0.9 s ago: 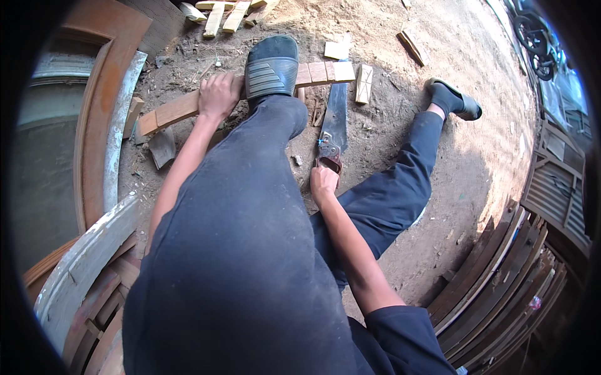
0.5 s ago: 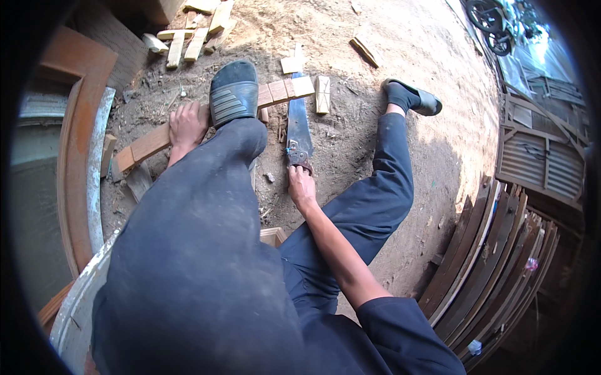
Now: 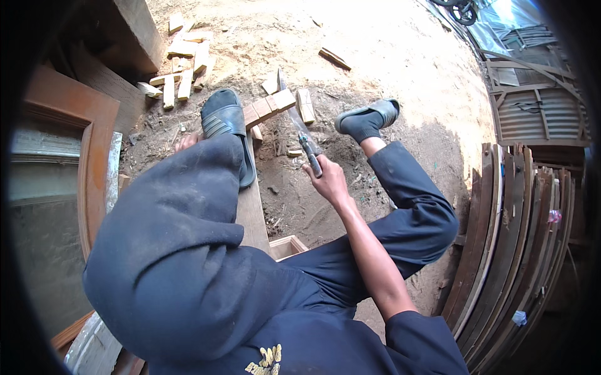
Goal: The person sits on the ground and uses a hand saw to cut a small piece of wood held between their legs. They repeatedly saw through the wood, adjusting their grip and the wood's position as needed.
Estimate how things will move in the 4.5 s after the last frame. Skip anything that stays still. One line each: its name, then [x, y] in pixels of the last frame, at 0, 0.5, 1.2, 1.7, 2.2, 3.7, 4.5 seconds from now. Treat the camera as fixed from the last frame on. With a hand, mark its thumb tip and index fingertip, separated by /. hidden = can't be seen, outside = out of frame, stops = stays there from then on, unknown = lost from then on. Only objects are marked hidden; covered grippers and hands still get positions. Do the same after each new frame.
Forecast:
hand saw: [300, 128] [351, 121] [271, 112] [273, 128] [280, 144] [298, 141] [285, 147]
long reddish wooden plank: [225, 128] [216, 139] [217, 140] [215, 137] [213, 140] [217, 155] [216, 151]
left hand: [205, 139]/[199, 144] [204, 136]/[198, 139] [202, 130]/[201, 137] [196, 131]/[195, 144] [195, 130]/[193, 144] [212, 142]/[213, 151] [199, 154]/[194, 163]
right hand: [309, 165]/[320, 168] [357, 154]/[355, 166] [282, 146]/[285, 156] [286, 172]/[290, 181] [295, 195]/[300, 202] [319, 185]/[322, 193] [300, 186]/[304, 193]

